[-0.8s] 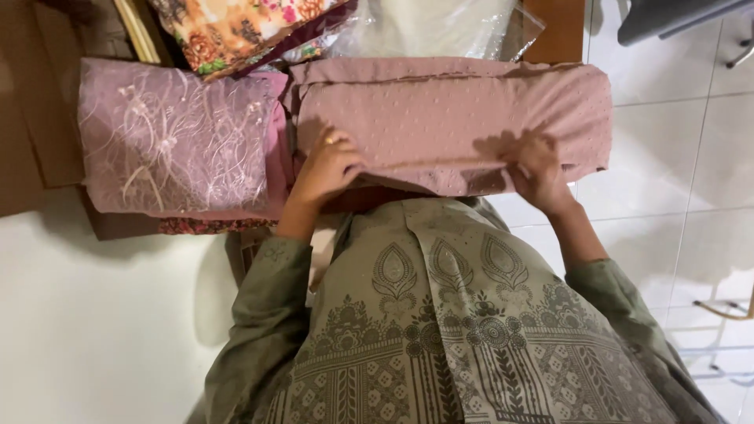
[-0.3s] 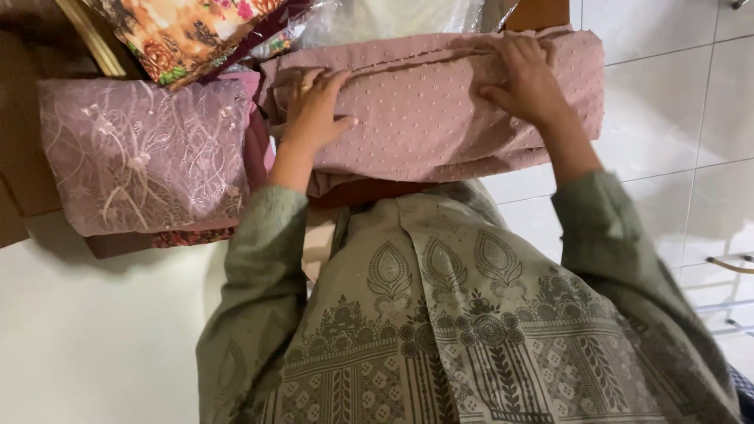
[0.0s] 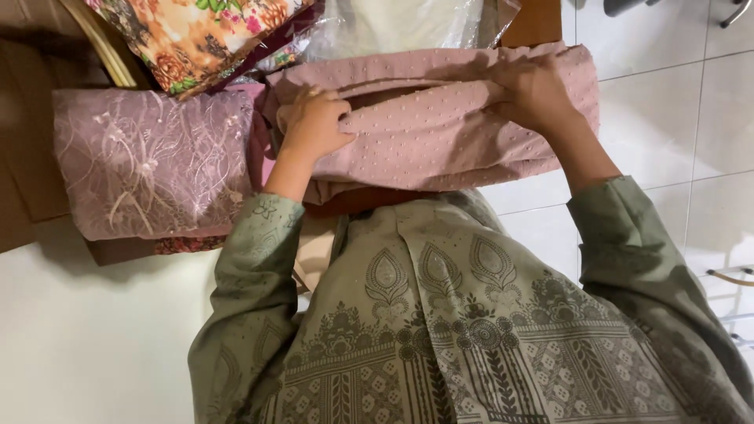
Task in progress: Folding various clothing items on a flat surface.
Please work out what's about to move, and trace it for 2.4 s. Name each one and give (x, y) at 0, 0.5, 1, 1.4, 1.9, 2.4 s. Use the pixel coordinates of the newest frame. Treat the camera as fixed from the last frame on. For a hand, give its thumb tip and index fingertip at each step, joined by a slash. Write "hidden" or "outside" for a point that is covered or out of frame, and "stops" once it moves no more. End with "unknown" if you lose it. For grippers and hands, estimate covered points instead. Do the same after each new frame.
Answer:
dusty pink dotted garment: (434, 120) (439, 120) (439, 114) (447, 109) (448, 118) (415, 122)
left hand: (353, 138)/(346, 114) (339, 130)/(324, 84) (364, 155)/(365, 134) (360, 157)/(358, 157) (446, 195)/(472, 151) (444, 196)/(459, 165)
right hand: (486, 111)/(491, 88) (468, 120)/(470, 68) (464, 144)/(466, 141) (488, 145)/(492, 133) (615, 114)/(602, 129) (475, 156)/(484, 125)

